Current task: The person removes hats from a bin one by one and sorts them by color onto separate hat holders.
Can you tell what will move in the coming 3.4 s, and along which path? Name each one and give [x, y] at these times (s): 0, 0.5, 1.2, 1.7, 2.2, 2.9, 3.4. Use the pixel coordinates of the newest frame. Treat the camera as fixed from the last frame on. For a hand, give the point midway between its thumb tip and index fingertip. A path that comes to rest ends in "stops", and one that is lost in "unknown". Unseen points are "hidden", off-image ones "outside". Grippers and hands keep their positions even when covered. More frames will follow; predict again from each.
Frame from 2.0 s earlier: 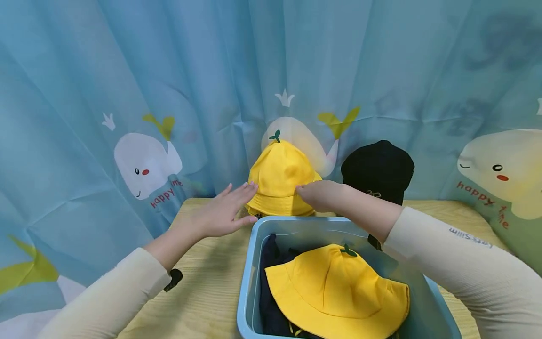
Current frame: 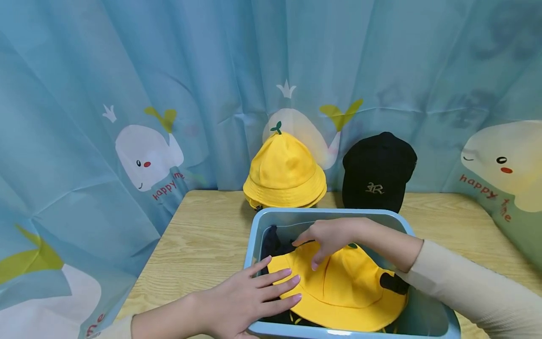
yellow bucket hat with green sprout: [338, 283] [338, 283] [338, 284] [334, 272] [311, 238] [307, 220] [307, 194]
right hand: [302, 257] [314, 257] [324, 259] [326, 243] [312, 215] [307, 186] [311, 160]

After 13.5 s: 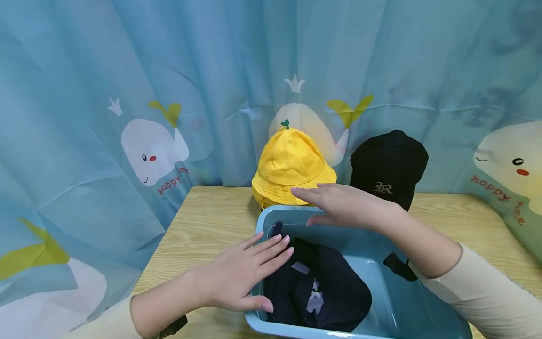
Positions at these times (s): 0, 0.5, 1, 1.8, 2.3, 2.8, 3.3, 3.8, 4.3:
black baseball cap: [306, 264] [306, 264] [306, 264] [306, 264] [308, 273] [309, 267] [318, 261] [318, 233] [311, 211]
left hand: [285, 278] [289, 311] [289, 321] stops
right hand: [299, 210] [283, 237] [273, 256] [276, 261] [277, 257] [280, 249] [295, 211] [304, 177] [310, 152]

